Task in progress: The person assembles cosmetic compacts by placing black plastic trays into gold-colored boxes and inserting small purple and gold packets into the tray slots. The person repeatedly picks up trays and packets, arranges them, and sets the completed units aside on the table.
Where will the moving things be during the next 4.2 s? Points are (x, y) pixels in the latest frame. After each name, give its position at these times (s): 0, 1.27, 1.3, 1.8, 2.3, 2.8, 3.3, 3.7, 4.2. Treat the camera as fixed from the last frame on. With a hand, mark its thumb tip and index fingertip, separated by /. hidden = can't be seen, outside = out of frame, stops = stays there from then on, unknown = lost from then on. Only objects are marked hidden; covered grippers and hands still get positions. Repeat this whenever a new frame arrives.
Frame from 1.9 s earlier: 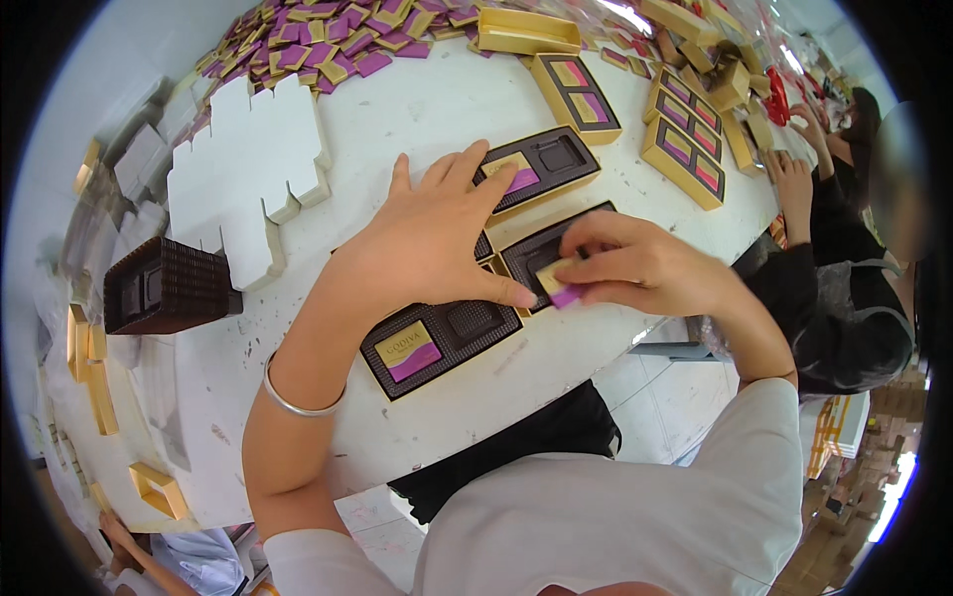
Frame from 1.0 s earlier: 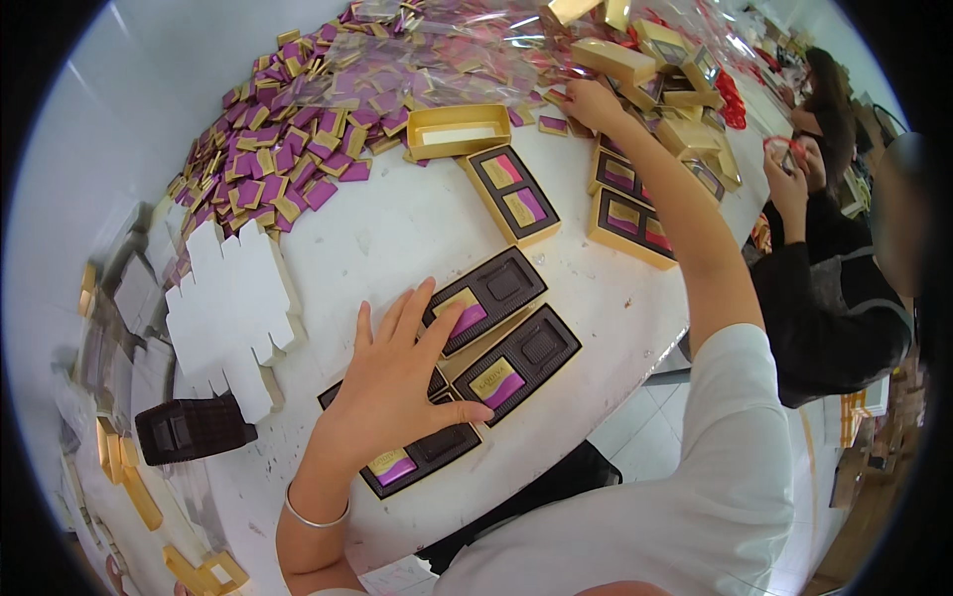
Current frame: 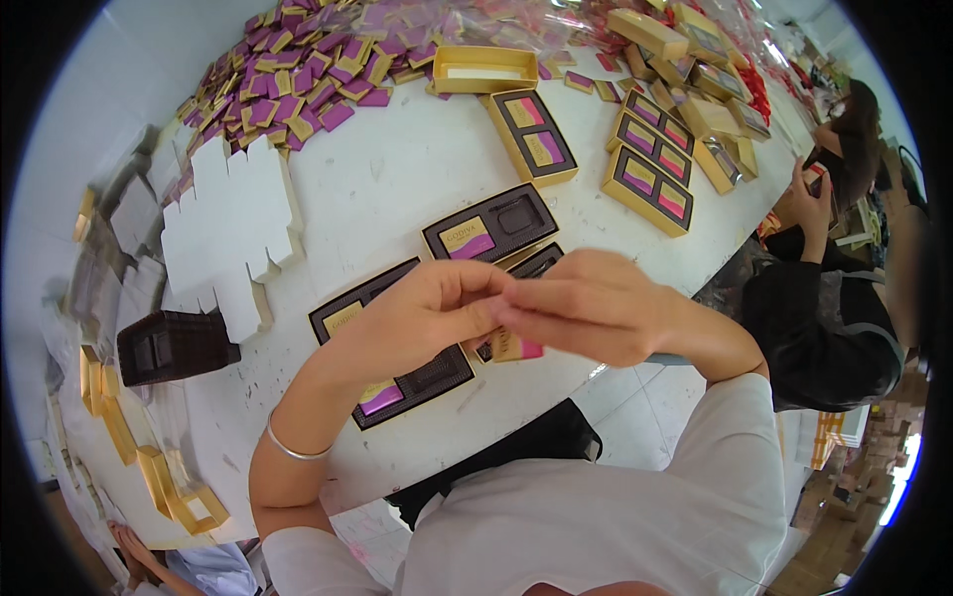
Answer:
pink and gold packet: (514, 343) (519, 219) stops
pink and gold packet: hidden hidden hidden hidden hidden hidden (632, 75) (436, 230) (385, 321)
left hand: (507, 293)/(523, 299) (466, 288)/(452, 227) (466, 286)/(450, 223) (508, 348)/(490, 244) (504, 355)/(489, 248) (508, 361)/(490, 251) (518, 314)/(477, 208) (405, 228)/(414, 180) (359, 290)/(382, 265)
right hand: (538, 312)/(510, 296) (609, 69)/(616, 67) (610, 72)/(615, 68) (580, 305)/(556, 291) (554, 268)/(550, 259) (607, 80)/(613, 78) (619, 94)/(619, 73) (476, 271)/(426, 225) (420, 333)/(374, 315)

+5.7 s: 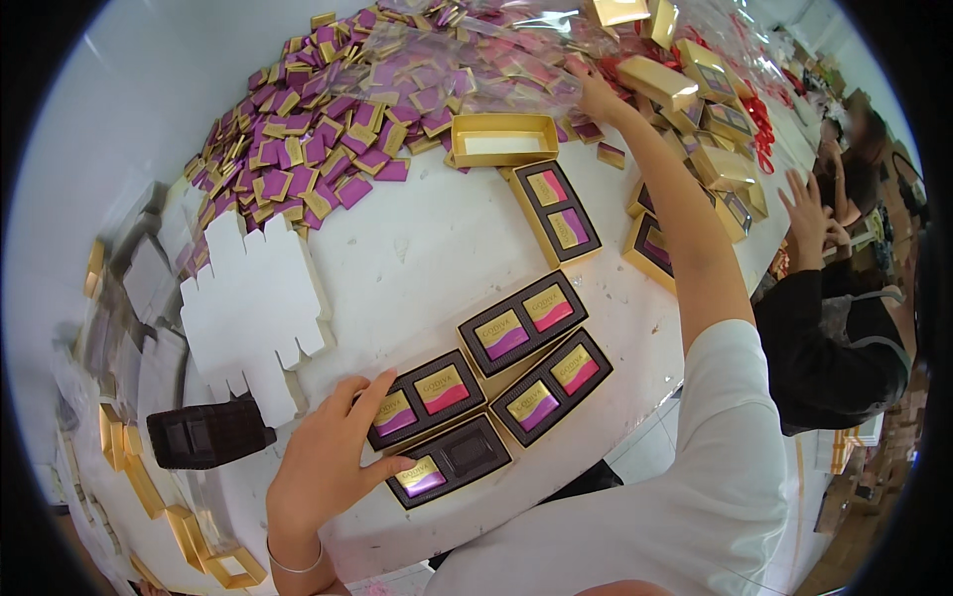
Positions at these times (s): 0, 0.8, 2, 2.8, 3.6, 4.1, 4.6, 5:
gold box with black tray: (523, 322) (523, 322) (523, 322) (523, 322) (660, 297) (690, 281) stops
gold box with black tray: (418, 401) (418, 401) (418, 401) (418, 401) (586, 349) (609, 279) stops
gold box with black tray: (448, 462) (448, 462) (448, 462) (441, 459) (595, 404) (612, 323) stops
pink and gold packet: hidden hidden (408, 461) (454, 450) (640, 328) stops
gold box: (503, 139) (503, 139) (503, 139) (503, 139) (503, 139) (503, 139) (412, 232) (445, 467)
left hand: (407, 472)/(387, 374) (409, 453)/(385, 369) (413, 417)/(412, 342) (464, 471)/(439, 372) (601, 433)/(608, 351) (564, 377)/(565, 303) (361, 474)/(348, 453) (202, 462)/(189, 449)
right hand: (567, 100)/(567, 67) (555, 87)/(557, 72) (473, 408)/(436, 437) (485, 441)/(488, 443) (647, 308)/(652, 273) (650, 213)/(650, 187) (477, 247)/(493, 236) (498, 465)/(491, 436)

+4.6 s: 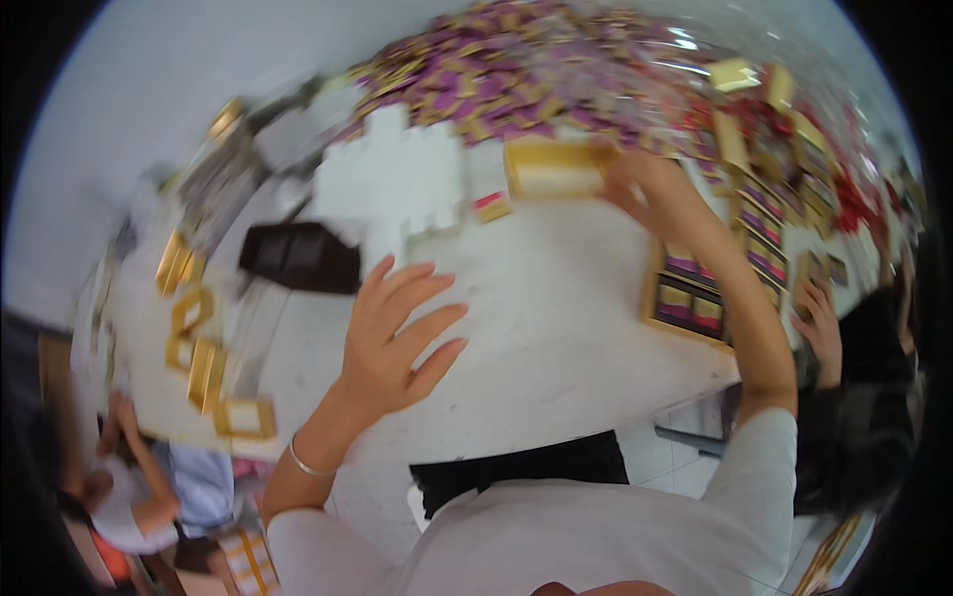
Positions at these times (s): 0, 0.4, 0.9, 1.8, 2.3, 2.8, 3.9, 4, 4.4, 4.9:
gold box: (561, 168) (519, 362) (515, 364) (517, 380) (511, 366) (535, 333) (543, 316) (540, 315) (537, 317) (525, 321)
black plastic tray: hidden (294, 245) (290, 230) (523, 361) (514, 359) (538, 327) (554, 313) (552, 311) (550, 311) (533, 319)
purple and gold packet: hidden hidden hidden hidden hidden hidden (491, 121) (497, 126) (532, 324) (521, 322)
left hand: (446, 334)/(452, 303) (285, 282)/(281, 263) (281, 252)/(273, 247) (502, 415)/(504, 327) (492, 397)/(503, 318) (514, 369)/(515, 297) (531, 356)/(533, 280) (534, 354)/(525, 273) (534, 352)/(521, 279) (529, 350)/(514, 307)
right hand: (603, 203)/(617, 200) (558, 387)/(565, 354) (570, 375)/(571, 342) (570, 383)/(540, 344) (587, 376)/(559, 345) (556, 257)/(540, 225) (497, 129)/(487, 117) (509, 143)/(506, 124) (543, 346)/(548, 316) (540, 306)/(537, 303)

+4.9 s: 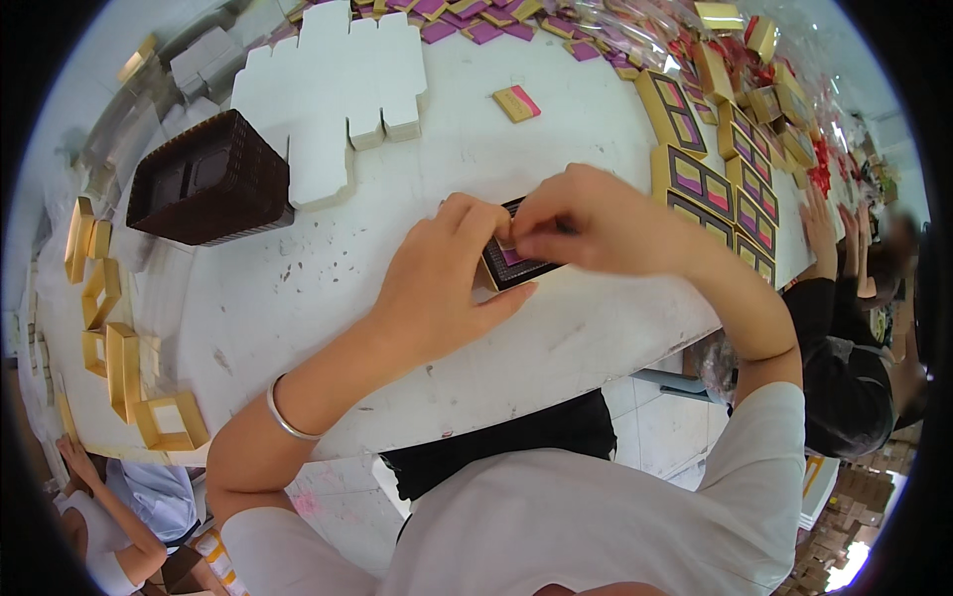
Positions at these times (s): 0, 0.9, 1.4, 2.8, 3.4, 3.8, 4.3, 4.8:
pink and gold packet: (517, 103) (584, 226) (572, 219) hidden hidden hidden hidden hidden
gold box: (524, 244) (553, 233) (543, 234) (636, 103) stops
black plastic tray: (521, 244) (552, 229) (541, 231) hidden hidden hidden hidden (641, 97)
purple and gold packet: (514, 247) (630, 86) stops
gold box: (121, 371) (121, 371) (121, 371) (121, 371) (160, 405) (216, 416) (516, 270) hidden
gold box: (170, 422) (170, 422) (170, 422) (170, 422) (215, 448) (269, 476) (503, 355) (491, 315)
black plastic tray: hidden hidden hidden (183, 167) (190, 157) (179, 159) outside (504, 153)
left hand: (515, 286)/(496, 230) (518, 282)/(500, 247) (515, 285)/(497, 245) (188, 444)/(123, 398) (241, 466)/(190, 427) (299, 485)/(237, 440) (505, 332)/(455, 259) (435, 303)/(438, 218)
right hand: (532, 226)/(527, 223) (593, 236)/(587, 220) (577, 233)/(580, 222) (368, 168)/(331, 121) (255, 162)/(265, 157) (230, 159)/(254, 150) (476, 2)/(481, 16) (513, 228)/(534, 210)

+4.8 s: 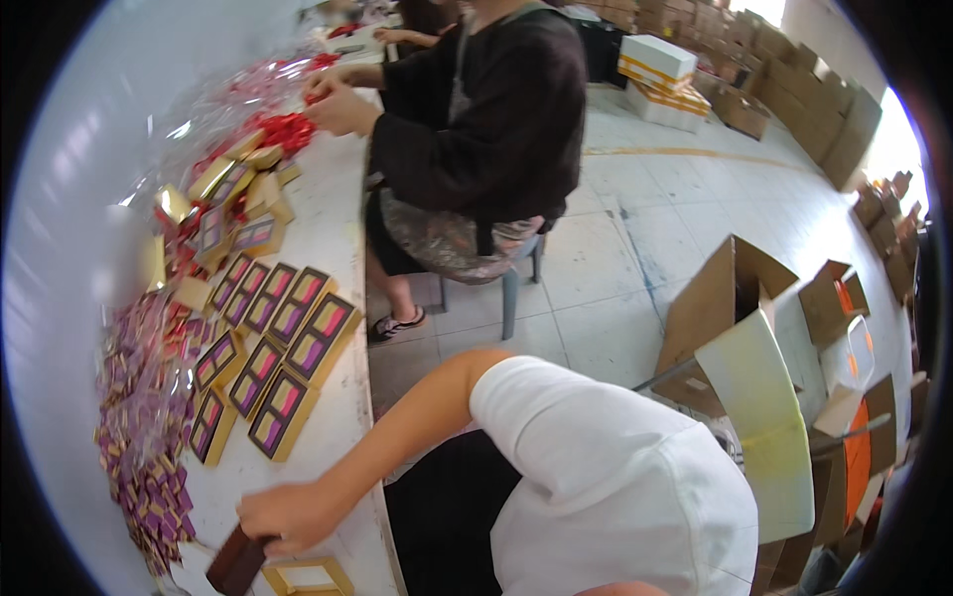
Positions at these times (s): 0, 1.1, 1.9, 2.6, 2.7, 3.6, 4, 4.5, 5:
gold box: hidden (289, 570) (298, 550) (296, 550) (297, 551) (275, 554) stops
black plastic tray: (238, 557) (255, 576) (278, 547) (288, 553) (289, 554) (274, 551) stops
black plastic tray: hidden outside outside outside outside outside outside (227, 563) (304, 576)
left hand: (336, 592)/(287, 575) (296, 583)/(218, 586) (320, 572)/(265, 545) (318, 572)/(267, 549) (318, 572)/(267, 549) outside/(303, 576) outside/(305, 576) outside outside/(282, 589)
right hand: (280, 557)/(271, 541) (287, 547)/(276, 535) (309, 514)/(273, 528) (324, 504)/(283, 519) (331, 507)/(284, 520) outside outside (178, 514)/(190, 513) (333, 543)/(298, 558)

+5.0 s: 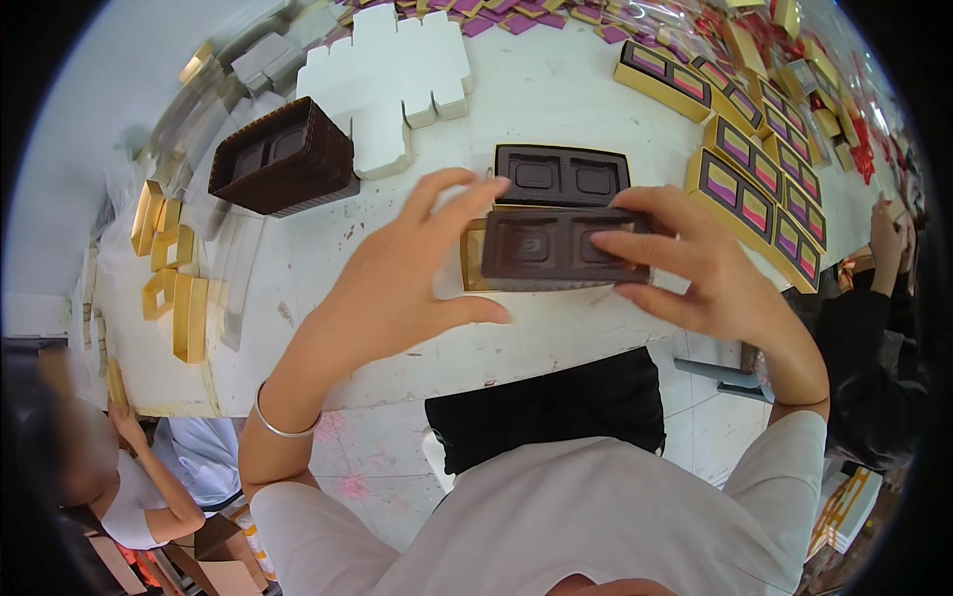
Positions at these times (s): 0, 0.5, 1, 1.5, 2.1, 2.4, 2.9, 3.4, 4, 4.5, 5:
gold box: (529, 262) (524, 265) (524, 266) (571, 262) (571, 262) (571, 262) (571, 262) (571, 262) (571, 262) (571, 262) (555, 259)
black plastic tray: (566, 246) (524, 263) (524, 263) (571, 260) (571, 260) (571, 260) (571, 260) (571, 260) (571, 260) (571, 260) (555, 258)
purple and gold packet: hidden hidden hidden hidden (578, 70) (558, 205) (546, 185) (530, 185) (543, 183) stops
purple and gold packet: hidden hidden hidden hidden hidden hidden hidden hidden (563, 34) (562, 169) (540, 261)
left hand: (500, 315)/(503, 196) (486, 306)/(494, 208) (492, 315)/(489, 229) (549, 207)/(522, 126) (540, 212)/(535, 157) (531, 219)/(535, 156) (529, 217)/(533, 156) (527, 196)/(530, 157) (518, 141)/(513, 119) (553, 177)/(540, 189) (519, 314)/(554, 177)
right hand: (631, 291)/(604, 242) (616, 302)/(586, 267) (581, 351)/(566, 273) (523, 22)/(528, 20) (587, 61)/(578, 41) (562, 183)/(560, 182) (559, 199)/(545, 173) (543, 190)/(545, 193) (578, 5)/(537, 5) (575, 208)/(565, 153) (562, 282)/(568, 275)

